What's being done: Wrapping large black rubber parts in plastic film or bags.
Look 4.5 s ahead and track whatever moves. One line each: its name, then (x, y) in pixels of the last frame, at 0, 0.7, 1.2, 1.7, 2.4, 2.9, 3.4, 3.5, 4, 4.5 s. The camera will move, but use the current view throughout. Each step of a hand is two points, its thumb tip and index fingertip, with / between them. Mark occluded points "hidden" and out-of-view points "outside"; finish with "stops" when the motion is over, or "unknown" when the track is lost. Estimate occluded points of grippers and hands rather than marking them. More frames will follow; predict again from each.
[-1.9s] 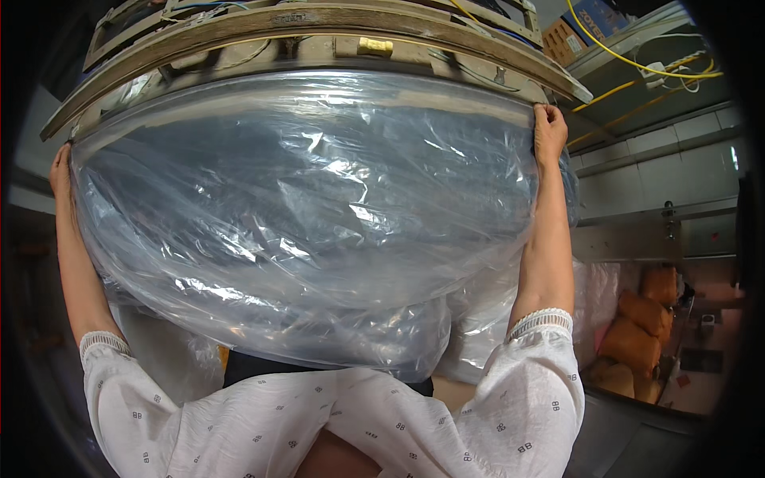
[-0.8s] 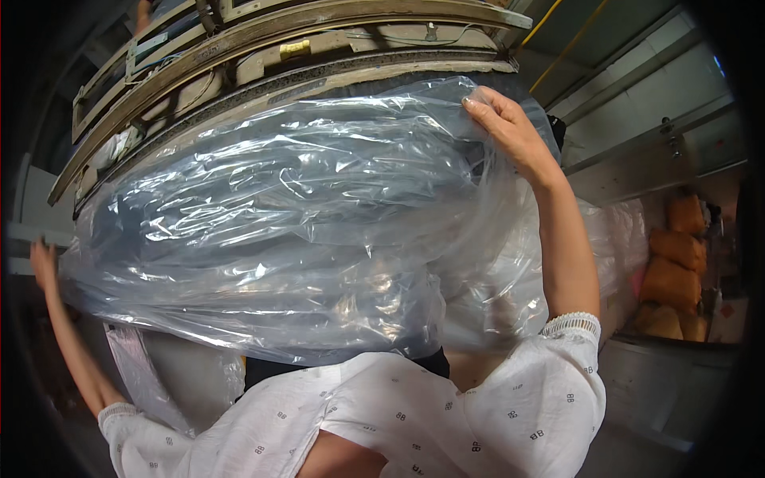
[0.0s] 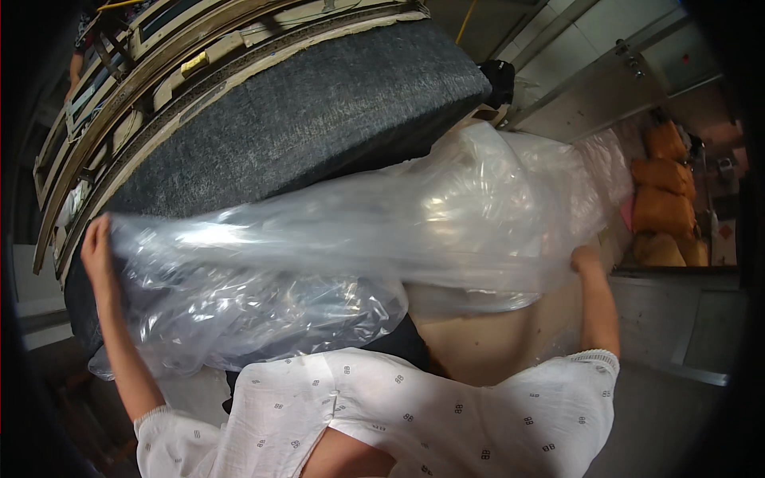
large clear plastic sheet: (335, 245) (324, 221) (233, 262) (199, 270) (167, 288) (245, 234) (288, 240) (287, 239) (242, 233) (258, 267)
left hand: (99, 226)/(102, 221) (87, 370)/(90, 369) (72, 279)/(73, 280) (64, 261)/(67, 260) (69, 270)/(71, 267) (67, 300)/(68, 298) (73, 322)/(72, 322) (73, 324)/(71, 323) (76, 336)/(74, 331) (98, 419)/(95, 411)
right hand: (573, 252)/(575, 250) (441, 60)/(435, 43) (451, 28)/(461, 29) (85, 284)/(81, 270) (508, 195)/(480, 155) (480, 124)/(483, 130) (418, 164)/(438, 158) (382, 72)/(408, 76) (345, 48)/(358, 49) (314, 71)/(327, 67)

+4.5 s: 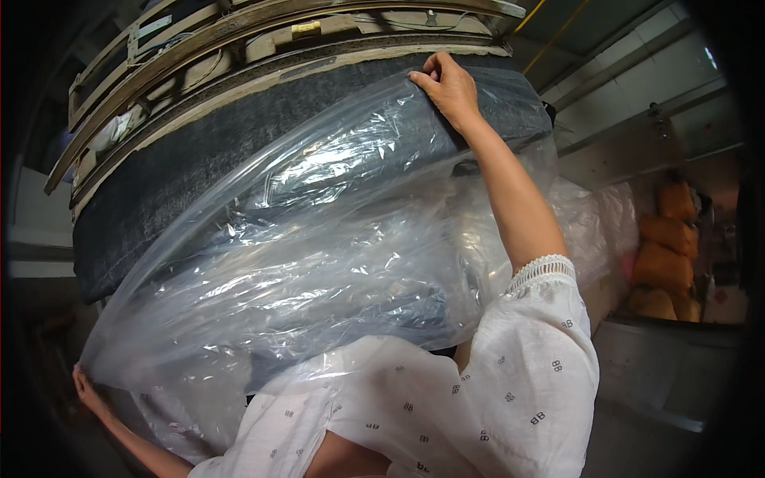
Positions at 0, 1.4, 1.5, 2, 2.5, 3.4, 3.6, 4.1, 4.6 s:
large clear plastic sheet: (317, 245) (297, 190) (295, 188) (264, 196) (334, 226) (419, 211) (425, 208) (376, 259) (400, 196)
left hand: (77, 371)/(75, 361) (65, 215)/(71, 210) (65, 214)/(70, 209) (28, 276)/(27, 269) (68, 333)/(56, 326) (409, 122)/(413, 114) (400, 96)/(404, 94) (100, 171)/(100, 163) (67, 249)/(66, 248)
right hand: (416, 76)/(426, 76) (468, 31)/(479, 38) (478, 28)/(484, 37) (447, 58)/(439, 65) (408, 109)/(401, 95) (447, 156)/(419, 129) (471, 113)/(470, 101) (529, 245)/(535, 237) (615, 60)/(621, 67)

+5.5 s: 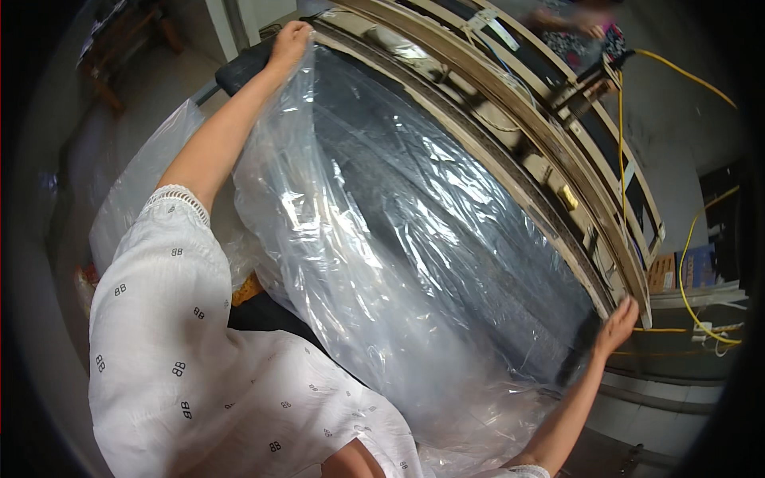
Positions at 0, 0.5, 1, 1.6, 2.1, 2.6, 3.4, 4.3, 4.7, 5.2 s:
large clear plastic sheet: (394, 251) (353, 216) (393, 270) (420, 262) (443, 287) (416, 288) (434, 250) (407, 208) (395, 187) (373, 201)
left hand: (309, 26)/(310, 27) (318, 24)/(319, 27) (306, 24)/(306, 24) (245, 34)/(243, 30) (228, 33)/(226, 29) (164, 32)/(166, 29) (310, 28)/(310, 29) (292, 16)/(296, 20) (289, 2)/(293, 12) (251, 41)/(263, 39)
right hand: (628, 301)/(626, 297) (343, 61)/(322, 76) outside (592, 373)/(612, 370) (608, 344)/(617, 334) (561, 317)/(575, 303) (624, 319)/(625, 318) (626, 321)/(623, 323) (618, 335)/(621, 335) (591, 378)/(599, 375)

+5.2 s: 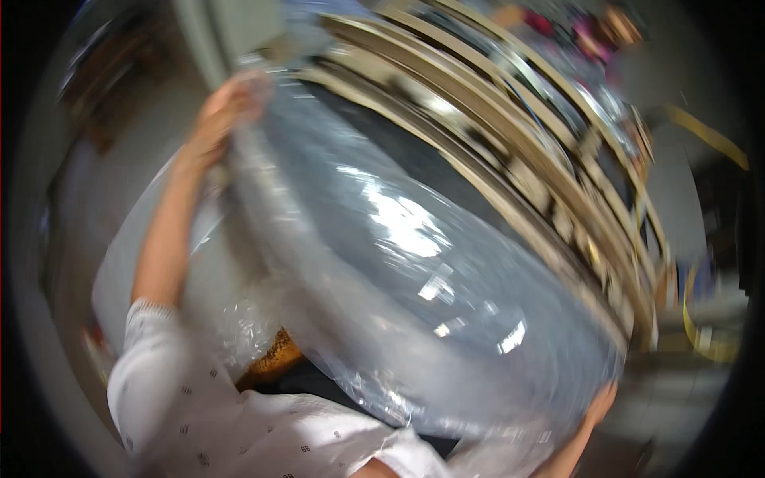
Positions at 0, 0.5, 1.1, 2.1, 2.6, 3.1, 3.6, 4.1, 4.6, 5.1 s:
large clear plastic sheet: (412, 275) (469, 326) (516, 367) (478, 358) (496, 347) (477, 296) (482, 290) (482, 286) (487, 310) (489, 335)
left hand: (249, 96)/(260, 89) (340, 99)/(352, 81) (418, 220)/(411, 220) (196, 238)/(192, 237) (186, 192)/(195, 180) (358, 82)/(355, 80) (350, 77)/(338, 80) (306, 66)/(307, 73) (485, 372)/(504, 365) (486, 399)/(509, 392)
right hand: (609, 386)/(615, 381) (578, 383)/(598, 372) (588, 366)/(605, 362) (571, 330)/(584, 313) (620, 307)/(618, 304) (613, 300)/(612, 299) (614, 301)/(619, 310) (591, 311)/(591, 316) (581, 332)/(586, 332) (604, 356)/(608, 356)

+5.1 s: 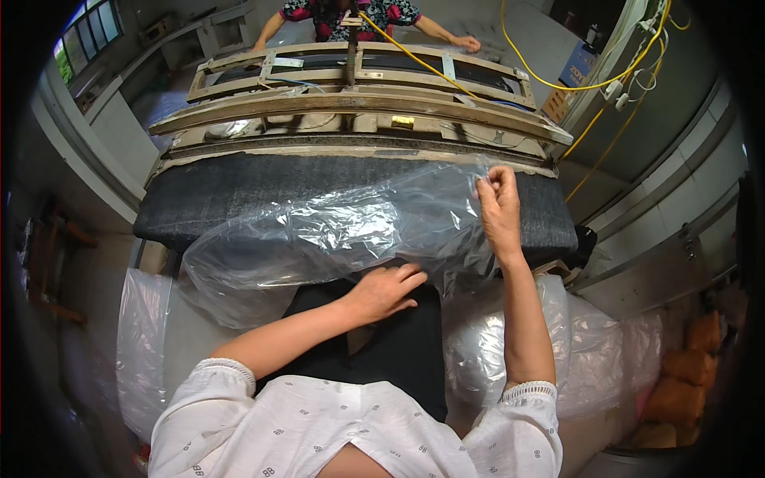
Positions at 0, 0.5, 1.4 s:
large clear plastic sheet: (341, 233) (390, 226) (324, 225)
left hand: (415, 299)/(425, 278) (395, 272)/(409, 256) (138, 198)/(130, 181)
right hand: (482, 182)/(487, 179) (484, 151)/(490, 146) (420, 201)/(429, 185)

